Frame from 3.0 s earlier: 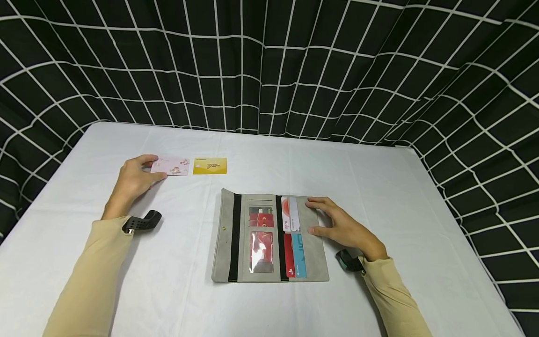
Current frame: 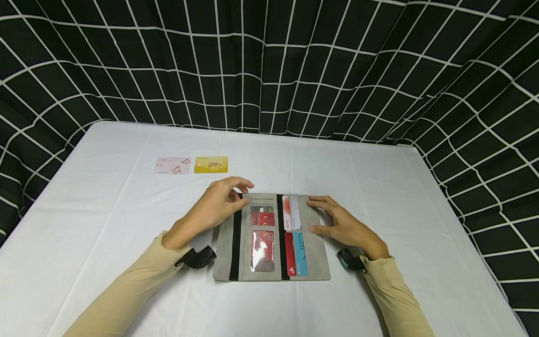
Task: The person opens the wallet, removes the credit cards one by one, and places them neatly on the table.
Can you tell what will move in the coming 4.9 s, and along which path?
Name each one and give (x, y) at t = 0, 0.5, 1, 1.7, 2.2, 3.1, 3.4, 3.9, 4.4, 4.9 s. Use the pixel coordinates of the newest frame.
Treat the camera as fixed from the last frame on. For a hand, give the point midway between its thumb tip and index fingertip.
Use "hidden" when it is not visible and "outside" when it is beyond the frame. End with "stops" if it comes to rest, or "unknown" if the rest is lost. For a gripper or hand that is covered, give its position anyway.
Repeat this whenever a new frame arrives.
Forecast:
left hand: (255, 194) (255, 204) (260, 207) (261, 207) (263, 206) (264, 200) (265, 203) (265, 202) (265, 194) (268, 197)

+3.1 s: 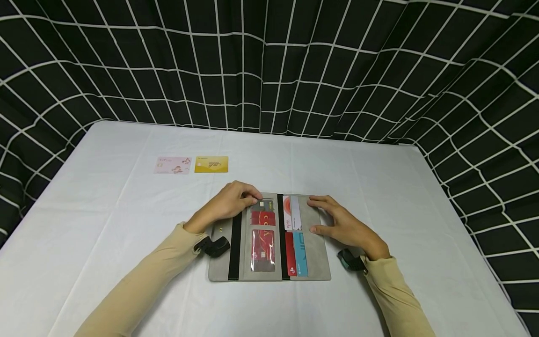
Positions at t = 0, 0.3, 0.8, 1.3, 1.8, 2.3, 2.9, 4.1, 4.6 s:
black VIP card: (263, 206) (263, 206) (262, 205) (262, 202) (262, 202) (261, 197) (255, 193) (239, 194) (230, 185)
left hand: (265, 200) (266, 202) (265, 202) (265, 194) (269, 197) (267, 187) (258, 182) (241, 187) (230, 178)

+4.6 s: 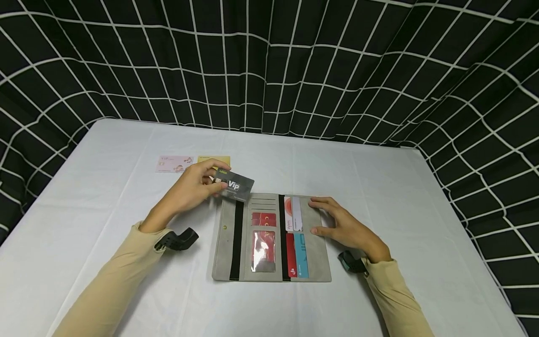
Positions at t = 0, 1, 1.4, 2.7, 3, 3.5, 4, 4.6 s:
black VIP card: (232, 185) (195, 162) (180, 158) (134, 152) (130, 155) (131, 159) stops
left hand: (233, 178) (194, 154) (177, 151) (125, 142) (121, 146) (121, 153) stops

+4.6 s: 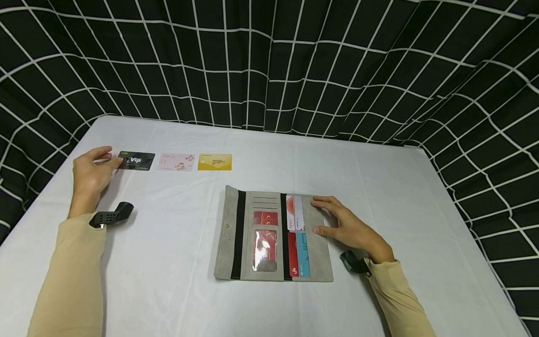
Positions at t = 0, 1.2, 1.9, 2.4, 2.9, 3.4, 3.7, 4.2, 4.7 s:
left hand: (120, 152) (153, 148) (172, 147) (191, 150) (214, 161) (232, 172) (241, 179) (256, 195) (264, 206)

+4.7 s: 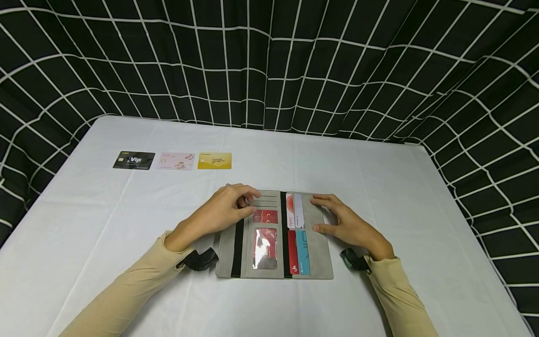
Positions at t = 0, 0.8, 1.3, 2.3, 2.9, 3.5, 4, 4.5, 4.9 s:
left hand: (263, 204) (261, 215) (264, 212) (261, 210) (263, 208) (263, 197) (264, 192) (266, 198) (266, 198)

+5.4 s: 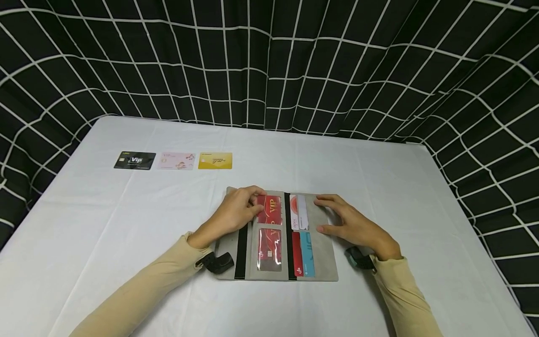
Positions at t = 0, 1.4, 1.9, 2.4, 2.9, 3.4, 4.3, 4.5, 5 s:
red VIP card: (269, 210) (270, 204) (263, 202) (257, 203) (255, 201) (242, 178) (217, 169) (216, 172) (214, 179)
left hand: (271, 201) (269, 194) (266, 192) (256, 193) (251, 191) (236, 170) (211, 162) (210, 165) (208, 173)

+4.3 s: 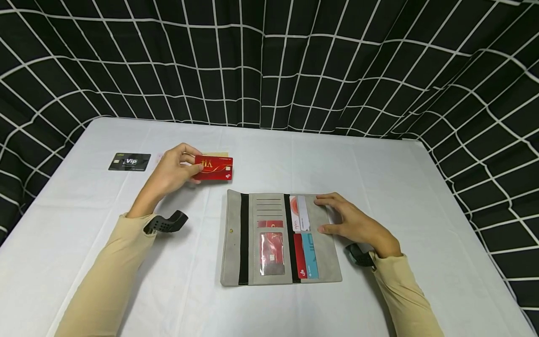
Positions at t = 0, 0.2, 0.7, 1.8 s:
red VIP card: (212, 168) (211, 172) (210, 179) (209, 183)
left hand: (207, 162) (205, 165) (204, 173) (204, 177)

